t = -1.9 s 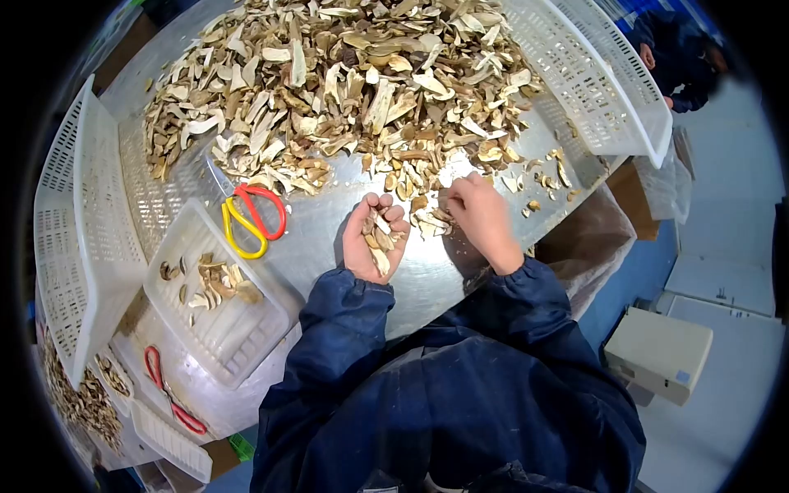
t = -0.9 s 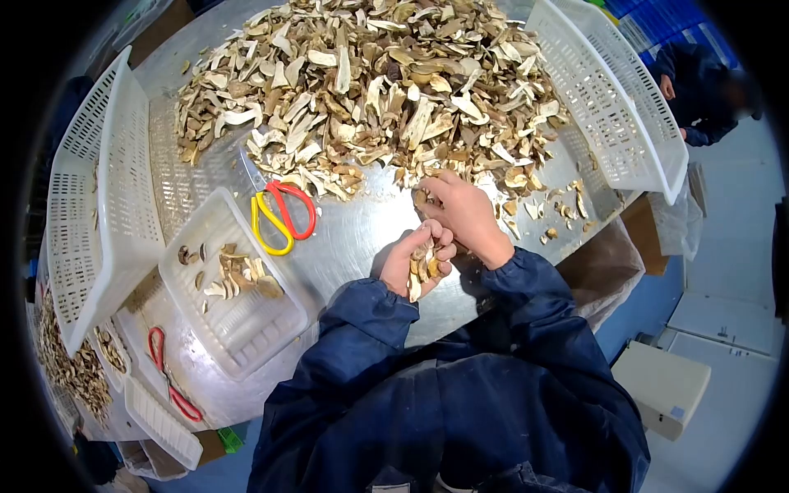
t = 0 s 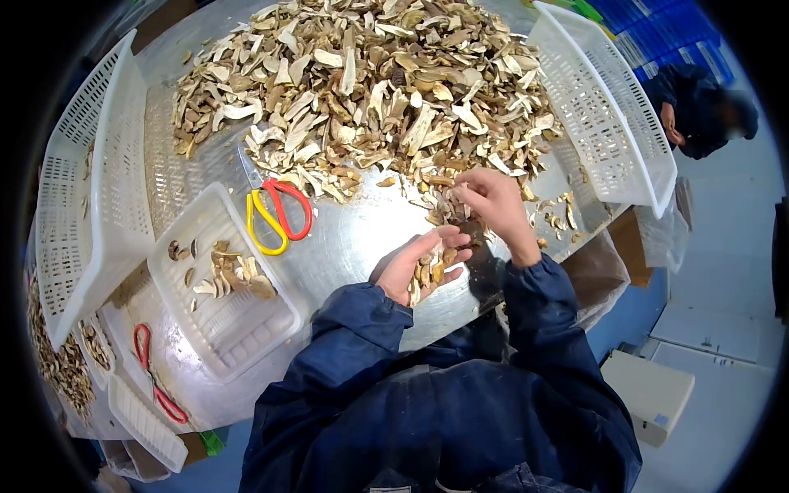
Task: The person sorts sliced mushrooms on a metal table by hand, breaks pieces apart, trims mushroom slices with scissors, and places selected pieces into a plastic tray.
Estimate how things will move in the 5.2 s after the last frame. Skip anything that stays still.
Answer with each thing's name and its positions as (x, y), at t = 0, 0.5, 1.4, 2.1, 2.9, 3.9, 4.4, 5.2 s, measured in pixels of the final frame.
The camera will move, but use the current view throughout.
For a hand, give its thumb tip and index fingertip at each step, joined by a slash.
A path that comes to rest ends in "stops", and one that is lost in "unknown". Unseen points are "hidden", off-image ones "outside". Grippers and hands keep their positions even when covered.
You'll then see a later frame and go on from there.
handful of dried mushroom pieces: (430, 267) (427, 262) (430, 265) (248, 286) hidden hidden hidden hidden
handful of dried mushroom pieces: hidden hidden hidden hidden (458, 248) (435, 255) (431, 257) (433, 245)
left hand: (433, 232)/(454, 230) (432, 228)/(442, 216) (431, 227)/(438, 229) (271, 288)/(231, 255) (456, 236)/(465, 230) (433, 218)/(454, 225) (430, 221)/(447, 215) (421, 214)/(444, 202)
right hand: (459, 193)/(460, 183) (464, 209)/(458, 215) (519, 201)/(520, 186) (502, 221)/(476, 211) (516, 215)/(517, 215) (471, 197)/(479, 198) (480, 171)/(481, 167) (482, 183)/(473, 182)

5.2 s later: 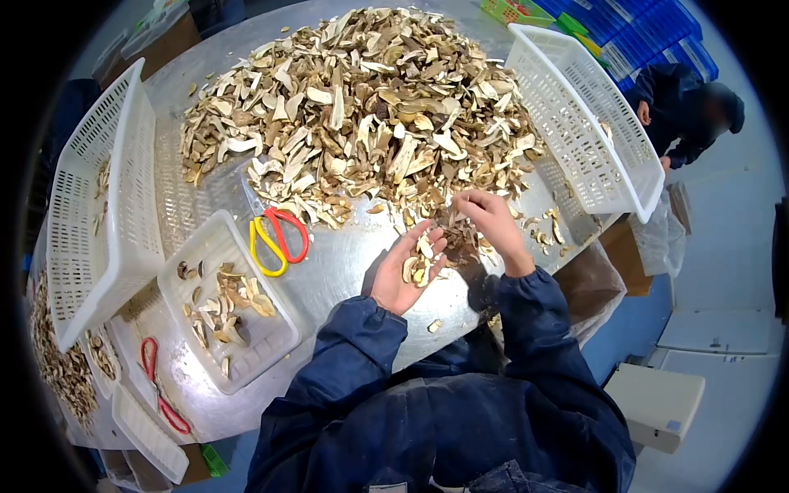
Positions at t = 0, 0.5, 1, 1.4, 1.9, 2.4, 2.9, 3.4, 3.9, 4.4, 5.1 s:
handful of dried mushroom pieces: (418, 264) (418, 269) (415, 270) (419, 280) (418, 282) (418, 287) (414, 278) (414, 264) (402, 262) (413, 267) (408, 271)
small white mushroom slice: hidden hidden (462, 217) (438, 246) (424, 246) (429, 254) hidden hidden hidden hidden hidden
left hand: (405, 236)/(426, 224) (407, 241)/(424, 240) (407, 239)/(418, 233) (424, 246)/(433, 241) (427, 248)/(429, 239) (426, 250)/(430, 245) (404, 239)/(417, 248) (402, 239)/(410, 241) (391, 237)/(396, 238) (405, 241)/(418, 222) (394, 242)/(407, 228)
right hand: (460, 204)/(454, 204) (436, 196)/(445, 195) (468, 220)/(468, 214) (450, 240)/(438, 230) (442, 257)/(440, 258) (449, 260)/(451, 267) (483, 228)/(483, 217) (463, 228)/(462, 220) (482, 204)/(485, 201) (449, 228)/(445, 220) (460, 243)/(451, 238)

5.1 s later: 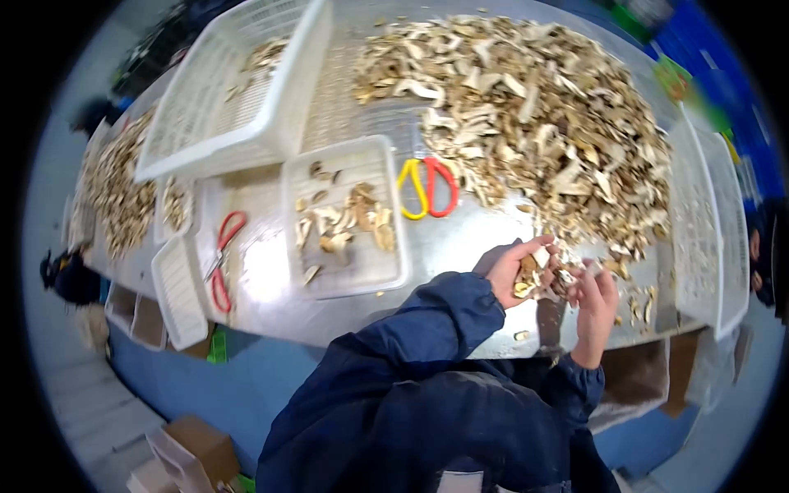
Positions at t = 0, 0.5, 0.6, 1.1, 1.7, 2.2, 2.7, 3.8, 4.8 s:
handful of dried mushroom pieces: hidden hidden hidden (565, 308) (556, 323) (552, 313) (543, 322) stops
left hand: (533, 243)/(547, 238) (359, 224)/(350, 196) (434, 253)/(433, 213) (561, 312)/(569, 300) (558, 329)/(563, 332) (558, 322)/(557, 327) (553, 339)/(548, 346) stops
right hand: (586, 273)/(579, 265) (553, 295)/(543, 291) (546, 297)/(543, 296) (574, 324)/(576, 316) (621, 296)/(626, 289) (634, 293)/(631, 292) (632, 297)/(628, 298) (630, 289)/(627, 285) (611, 263)/(611, 260)

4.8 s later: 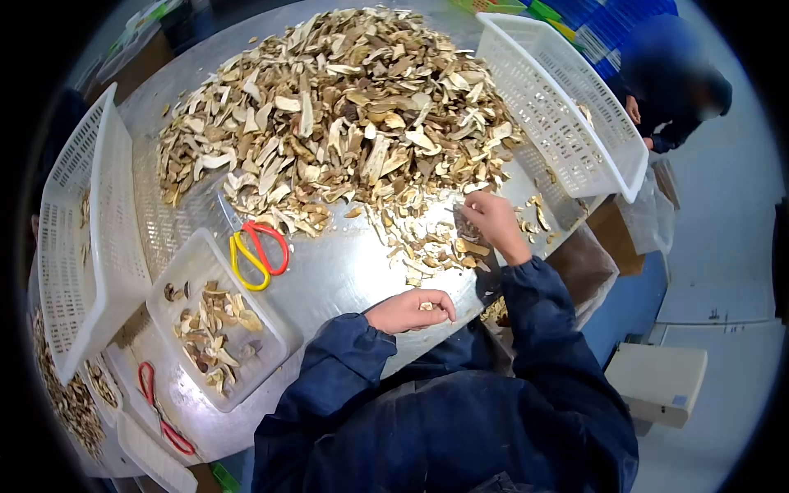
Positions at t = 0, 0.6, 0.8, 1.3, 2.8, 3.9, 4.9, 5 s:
handful of dried mushroom pieces: (428, 307) (435, 311) (434, 313) (427, 294) (394, 270) stops
left hand: (447, 318)/(452, 323) (449, 318)/(462, 319) (442, 287)/(464, 289) (414, 259)/(442, 267) (378, 244)/(397, 232) (376, 242)/(394, 225) stops
right hand: (469, 207)/(470, 204) (446, 212)/(452, 216) (493, 217)/(482, 228) (434, 263)/(422, 265) (430, 243)/(435, 238) (445, 215)/(447, 202) (435, 241)/(436, 229) (455, 223)/(458, 209)

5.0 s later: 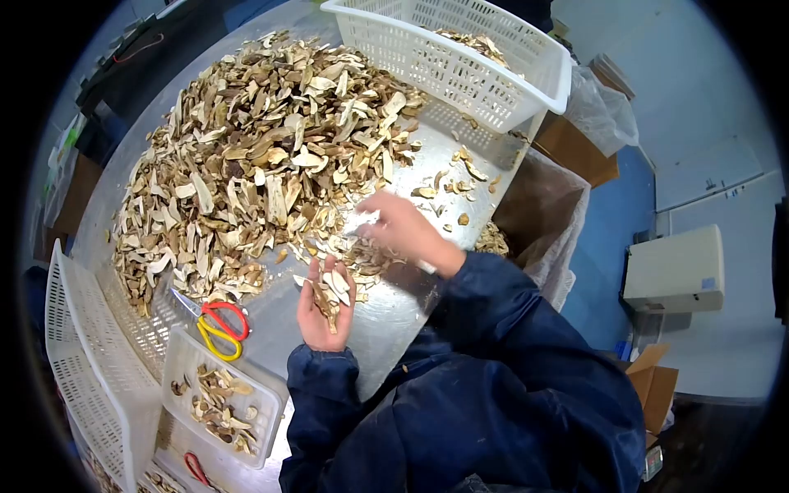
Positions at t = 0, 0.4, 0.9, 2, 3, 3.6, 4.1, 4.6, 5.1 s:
handful of dried mushroom pieces: (329, 296) (330, 307) (338, 303) (337, 314) (336, 321) (322, 361) (310, 320) (305, 313) (312, 315)
pale mushroom cap slice: (424, 192) (420, 189) (347, 266) (331, 276) (330, 295) hidden hidden hidden hidden
left hand: (306, 280)/(313, 258) (314, 281)/(323, 263) (323, 282)/(337, 266) (329, 284)/(336, 277) (338, 297)/(340, 286) (320, 383)/(334, 382) (297, 305)/(306, 287) (284, 290)/(288, 278) (288, 288)/(291, 272)
right hand: (364, 228)/(362, 212) (445, 176)/(445, 174) (361, 263)/(369, 278) (340, 286)/(322, 266) (348, 287)/(359, 298) (316, 306)/(310, 291) (492, 206)/(496, 201) (359, 212)/(341, 199) (381, 183)/(352, 167)

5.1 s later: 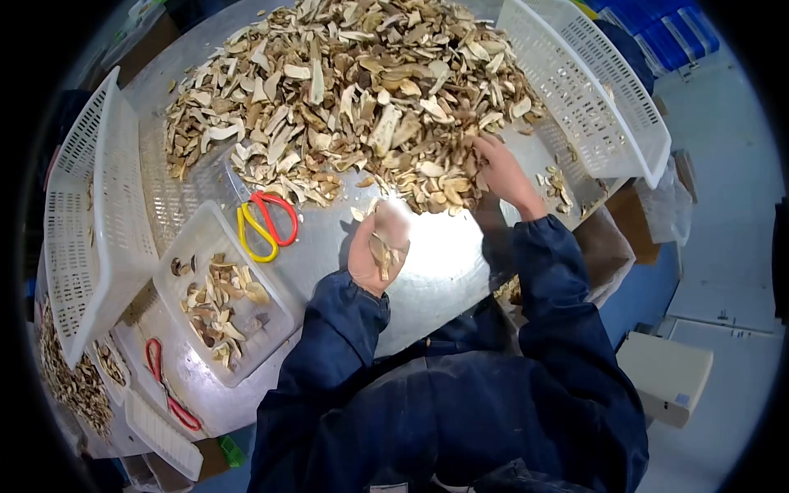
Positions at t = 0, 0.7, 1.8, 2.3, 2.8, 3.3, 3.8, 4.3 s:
handful of dried mushroom pieces: (382, 253) (383, 269) hidden hidden hidden hidden hidden hidden
tan mushroom slice: hidden hidden hidden hidden (439, 215) (417, 274) hidden hidden
left hand: (371, 214)/(382, 201) (370, 230)/(381, 224) outside/(629, 445) outside/(730, 404) (422, 216)/(425, 208) (411, 267)/(411, 263) (389, 223)/(396, 225) (384, 215)/(399, 191)
right hand: (491, 165)/(474, 137) (450, 200)/(450, 193) (483, 198)/(480, 197) (487, 208)/(483, 206) (455, 227)/(460, 203) (421, 265)/(425, 282) (471, 185)/(471, 168) (448, 188)/(460, 190)

